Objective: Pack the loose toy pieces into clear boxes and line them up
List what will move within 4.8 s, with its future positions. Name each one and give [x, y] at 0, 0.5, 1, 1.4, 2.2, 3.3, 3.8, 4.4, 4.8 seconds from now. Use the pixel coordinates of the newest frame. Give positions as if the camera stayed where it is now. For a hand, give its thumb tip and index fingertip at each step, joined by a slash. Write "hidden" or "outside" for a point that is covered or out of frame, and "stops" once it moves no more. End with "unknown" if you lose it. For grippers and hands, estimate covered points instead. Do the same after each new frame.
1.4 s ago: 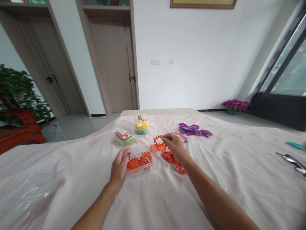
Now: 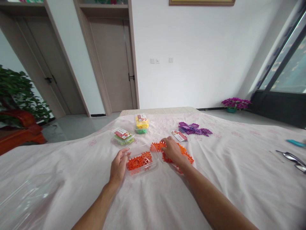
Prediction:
orange solid toy piece: [160, 146] [153, 144] [137, 164] stops
orange toothed toy piece: hidden hidden [155, 148] [157, 148] [149, 158] stops
bunch of orange toy pieces: [183, 155] [183, 155] [183, 155] [183, 155] [183, 155] [173, 155] [162, 146] stops
right hand: [164, 147]/[162, 142] [155, 141]/[153, 139] [162, 144]/[157, 139] [159, 151]/[157, 148] [153, 149]/[148, 149] [175, 168]/[173, 148] [163, 149]/[163, 139] [173, 145]/[173, 144] [164, 140]/[162, 139]

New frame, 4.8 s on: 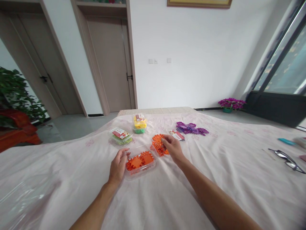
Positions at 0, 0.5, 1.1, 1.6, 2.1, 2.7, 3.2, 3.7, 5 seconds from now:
bunch of orange toy pieces: [160, 146] [159, 146] [159, 144] [157, 144] [159, 139] stops
left hand: [126, 155]/[128, 150] [126, 154]/[128, 150] [129, 159]/[135, 161] [129, 157]/[134, 157] [134, 162]/[140, 164] [133, 162]/[139, 165] [133, 161]/[136, 166] [130, 159]/[134, 153] [131, 159]/[134, 164]
right hand: [161, 139]/[160, 138] [163, 140]/[160, 138] [163, 150]/[162, 147] [160, 144]/[157, 142] [152, 150]/[148, 149] [155, 143]/[154, 148] [160, 150]/[161, 142] [157, 145]/[158, 138] [158, 151]/[155, 146]

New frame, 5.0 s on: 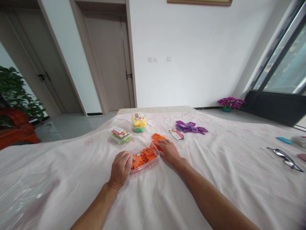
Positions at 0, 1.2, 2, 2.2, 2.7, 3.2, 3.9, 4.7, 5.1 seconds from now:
orange toothed toy piece: hidden [168, 148] [165, 148] [166, 146] [146, 150] [148, 151] [148, 151] hidden hidden
orange lattice toy piece: hidden hidden hidden hidden hidden hidden [157, 145] [150, 146] [141, 152]
left hand: [131, 158]/[134, 163] [131, 157]/[135, 162] [127, 155]/[129, 148] [126, 155]/[127, 147] [127, 155]/[128, 148] [127, 155]/[129, 148] [127, 154]/[128, 148] [127, 154]/[129, 148] [132, 158]/[137, 150]
right hand: [158, 150]/[155, 145] [147, 156]/[146, 159] [168, 152]/[169, 148] [167, 149]/[169, 146] [147, 155]/[147, 148] [154, 145]/[152, 148] [156, 149]/[155, 145] [147, 151]/[147, 140] [146, 153]/[143, 149]

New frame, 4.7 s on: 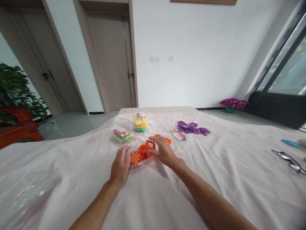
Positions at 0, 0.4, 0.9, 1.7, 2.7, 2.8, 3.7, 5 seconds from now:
orange lattice toy piece: [151, 146] [143, 152] [145, 152] hidden hidden hidden hidden hidden
orange solid toy piece: [167, 141] [167, 141] [167, 141] [164, 139] [153, 153] [153, 153] [153, 153] hidden
small orange toy piece: hidden hidden hidden hidden [164, 141] [164, 142] [149, 149] hidden
orange toothed toy piece: [157, 136] [157, 136] [157, 136] [157, 136] [157, 136] [157, 136] [157, 137] [145, 142]
left hand: [128, 154]/[130, 148] [134, 157]/[139, 150] [134, 157]/[139, 149] [138, 159]/[134, 145] [143, 163]/[142, 155] [143, 162]/[143, 156] [141, 164]/[145, 153] [135, 157]/[136, 149]
right hand: [148, 151]/[148, 140] [147, 153]/[145, 149] [156, 145]/[152, 143] [164, 142]/[166, 136] [164, 145]/[166, 144] [165, 145]/[166, 145] [161, 143]/[158, 137] [147, 147]/[146, 140]

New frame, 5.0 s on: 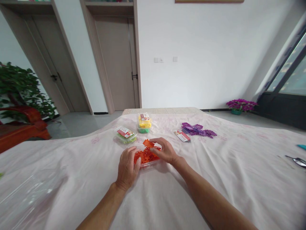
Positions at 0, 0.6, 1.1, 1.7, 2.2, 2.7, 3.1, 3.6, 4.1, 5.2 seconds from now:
clear lid with red and white label: [182, 135] [181, 135] [181, 135] [184, 137] [154, 143] [147, 149] [147, 149] [149, 150] [148, 151] hidden
orange toothed toy piece: [149, 144] [150, 151] hidden hidden hidden hidden hidden hidden hidden hidden
left hand: [139, 158]/[140, 151] [144, 160]/[146, 151] [145, 164]/[146, 152] [143, 165]/[149, 157] [138, 160]/[139, 151] [133, 149]/[133, 143] [132, 151]/[132, 143] [135, 151]/[134, 143] [136, 152]/[137, 155] unknown
right hand: [151, 149]/[150, 142] [183, 141]/[182, 137] [179, 144]/[180, 143] [182, 135]/[180, 136] [167, 146]/[162, 145] [162, 155]/[158, 156] [163, 147]/[157, 148] [160, 140]/[159, 147] [159, 143]/[160, 148] unknown

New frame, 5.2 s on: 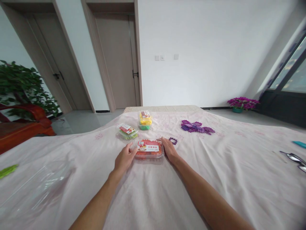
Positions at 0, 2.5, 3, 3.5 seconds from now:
empty clear plastic box: hidden [76, 186] [142, 169] [147, 159]
clear lid with white label back: hidden [82, 173] [150, 157] [176, 145]

